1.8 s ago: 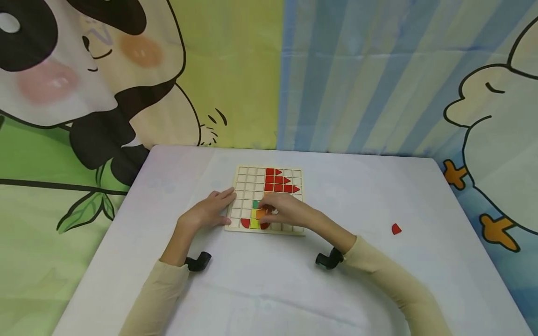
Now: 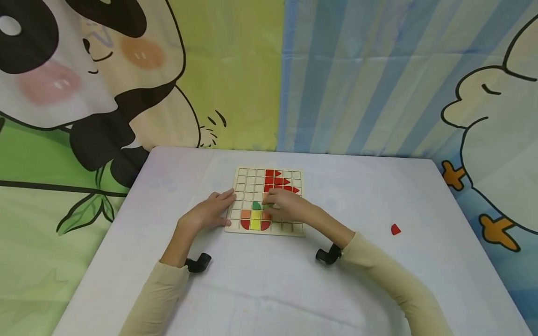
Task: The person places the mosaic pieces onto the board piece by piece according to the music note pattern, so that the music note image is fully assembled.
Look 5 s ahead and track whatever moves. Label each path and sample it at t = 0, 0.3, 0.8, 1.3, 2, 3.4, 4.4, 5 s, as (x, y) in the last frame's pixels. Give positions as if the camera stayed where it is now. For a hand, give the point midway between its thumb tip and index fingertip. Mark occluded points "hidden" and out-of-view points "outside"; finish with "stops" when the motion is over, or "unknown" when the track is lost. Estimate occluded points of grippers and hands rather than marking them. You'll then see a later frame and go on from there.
red quarter-circle mosaic tile: (395, 230) (395, 230) (395, 230) (395, 230) (393, 225) (252, 203) (246, 206) (248, 205)
right hand: (262, 211) (305, 206) (371, 211) (392, 227) (392, 230) (249, 207) stops

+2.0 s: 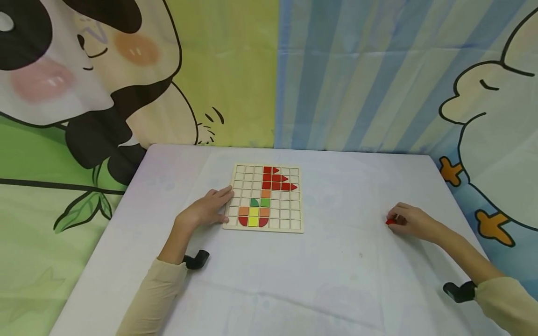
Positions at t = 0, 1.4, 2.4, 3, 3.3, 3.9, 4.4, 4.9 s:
red quarter-circle mosaic tile: (390, 221) (250, 200) (244, 203) stops
right hand: (390, 226) (247, 205) (243, 206) (245, 205) (254, 199) (277, 181) (303, 167) (308, 161)

